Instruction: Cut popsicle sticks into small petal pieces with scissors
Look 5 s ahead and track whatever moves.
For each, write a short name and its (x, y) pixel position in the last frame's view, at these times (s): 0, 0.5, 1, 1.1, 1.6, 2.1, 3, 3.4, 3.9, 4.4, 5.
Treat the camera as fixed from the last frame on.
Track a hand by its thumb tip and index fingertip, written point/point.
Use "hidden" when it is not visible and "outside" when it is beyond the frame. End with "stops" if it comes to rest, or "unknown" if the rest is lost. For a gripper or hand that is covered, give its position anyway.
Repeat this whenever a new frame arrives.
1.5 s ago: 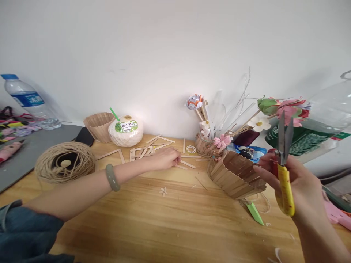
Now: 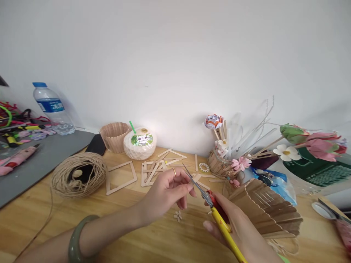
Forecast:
scissors with yellow and red handles: (212, 206) (213, 212) (215, 214) (215, 214) (214, 216) (215, 217) (213, 216) stops
wooden popsicle stick: (186, 190) (192, 191) (193, 193) (193, 193) (193, 195) (194, 196) (194, 198) (194, 199) (193, 199) stops
left hand: (193, 183)/(191, 187) (198, 188)/(194, 192) (200, 191)/(195, 196) (200, 191)/(195, 195) (201, 193)/(195, 197) (200, 194)/(194, 199) (200, 196)/(196, 202) (200, 196)/(197, 201) stops
right hand: (200, 219)/(206, 213) (204, 227)/(208, 213) (206, 232)/(210, 217) (205, 232)/(210, 217) (206, 233)/(214, 225) (207, 233)/(214, 226) (205, 230)/(210, 220) (208, 230)/(213, 223) (212, 227)/(217, 226) (208, 231)/(212, 221) (215, 232)/(215, 225)

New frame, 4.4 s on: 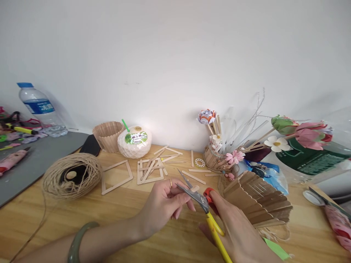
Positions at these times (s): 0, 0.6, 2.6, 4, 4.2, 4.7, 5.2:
scissors with yellow and red handles: (206, 208) (205, 209) hidden (222, 190) (230, 191) (227, 189) (205, 201)
wooden popsicle stick: (188, 195) (186, 196) hidden (195, 200) (195, 209) (194, 207) (192, 193)
left hand: (194, 192)/(191, 198) (194, 192)/(191, 197) (173, 183)/(174, 184) (202, 192)/(195, 190) (206, 200)/(197, 199) (206, 197)/(196, 193) (197, 184)/(186, 184)
right hand: (202, 223)/(206, 213) (210, 224)/(209, 217) unknown

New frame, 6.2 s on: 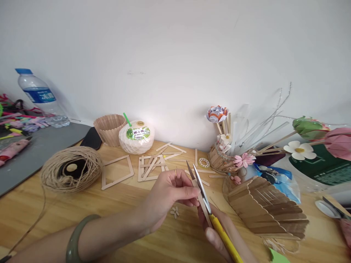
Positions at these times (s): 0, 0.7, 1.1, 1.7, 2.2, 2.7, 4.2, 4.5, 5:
scissors with yellow and red handles: (209, 210) (210, 213) (210, 211) (210, 212) (210, 212) (212, 211) (214, 212) (214, 212) (221, 208)
wooden popsicle stick: (203, 205) (203, 204) (200, 202) (197, 205) (199, 206) (192, 203) (188, 204) (185, 202) (184, 195)
right hand: (206, 226)/(191, 216) (207, 232)/(195, 220) (211, 230)/(208, 234) (201, 230)/(189, 213) (208, 231)/(195, 223) (211, 232)/(207, 228) (214, 233)/(206, 225) (214, 236)/(214, 232) (213, 225)/(217, 235)

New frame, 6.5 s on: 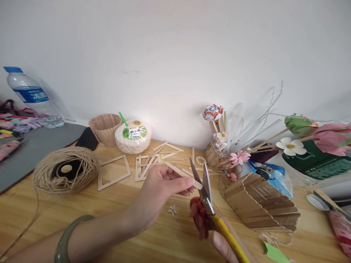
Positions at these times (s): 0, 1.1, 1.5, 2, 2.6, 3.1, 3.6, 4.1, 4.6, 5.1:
scissors with yellow and red handles: (211, 212) (210, 211) (210, 211) (211, 210) (210, 210) (208, 210) (209, 211) (217, 200) (227, 202) (227, 204)
wooden popsicle stick: (184, 175) (181, 180) (181, 181) (181, 175) (183, 172) (183, 170) (183, 169) (183, 170) (194, 198) (195, 200)
left hand: (197, 180)/(193, 183) (195, 181)/(196, 185) (195, 183)/(192, 186) (196, 180)/(192, 182) (194, 178)/(186, 181) (193, 177)/(187, 180) (193, 177)/(187, 181) (192, 174)/(189, 181) (205, 202)/(192, 205) (209, 205)/(192, 208)
right hand: (217, 234)/(193, 223) (208, 238)/(190, 204) (209, 232)/(189, 209) (209, 237)/(197, 221) (211, 236)/(202, 224) (209, 235)/(199, 224) (211, 237)/(204, 227) (195, 213)/(207, 219) (198, 214)/(205, 216) (195, 218)/(206, 220)

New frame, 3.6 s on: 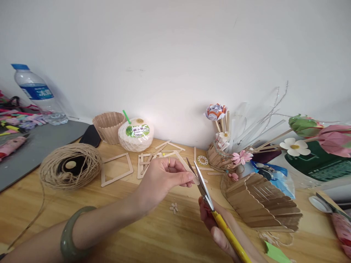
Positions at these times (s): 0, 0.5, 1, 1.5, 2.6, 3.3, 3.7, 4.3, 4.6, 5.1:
scissors with yellow and red handles: (212, 208) (219, 198) (230, 201) (230, 202) (233, 196) (232, 197) (224, 193) (212, 201) stops
wooden popsicle stick: (187, 167) (187, 168) (197, 195) (197, 198) (194, 190) (200, 198) (191, 196) (189, 186) stops
left hand: (197, 175)/(190, 178) (196, 172)/(192, 179) (208, 200)/(195, 202) (212, 203)/(194, 205) (204, 200)/(198, 198) (202, 198)/(200, 189) (201, 197)/(195, 195) (200, 184)/(192, 182) (198, 183)/(194, 183) (198, 184)/(194, 184)
right hand: (214, 233)/(207, 225) (198, 210)/(209, 216) (200, 212)/(208, 214) (198, 215)/(209, 218) (203, 203)/(208, 206) (207, 201)/(217, 206) (208, 203)/(208, 198) (201, 218)/(206, 210) stops

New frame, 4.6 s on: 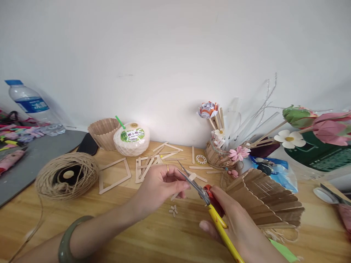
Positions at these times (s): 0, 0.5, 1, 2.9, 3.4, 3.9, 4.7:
scissors with yellow and red handles: (208, 202) (208, 203) (209, 205) hidden outside outside (247, 245)
wooden popsicle stick: (183, 187) (184, 188) (184, 188) (206, 252) (205, 256) (205, 260) outside
left hand: (192, 184)/(188, 184) (192, 185)/(189, 185) (191, 186)/(188, 187) (217, 243)/(209, 247) (219, 248)/(208, 251) (220, 252)/(207, 253) outside/(210, 254)
right hand: (197, 219)/(204, 209) (197, 220)/(206, 210) (197, 223)/(209, 216) unknown

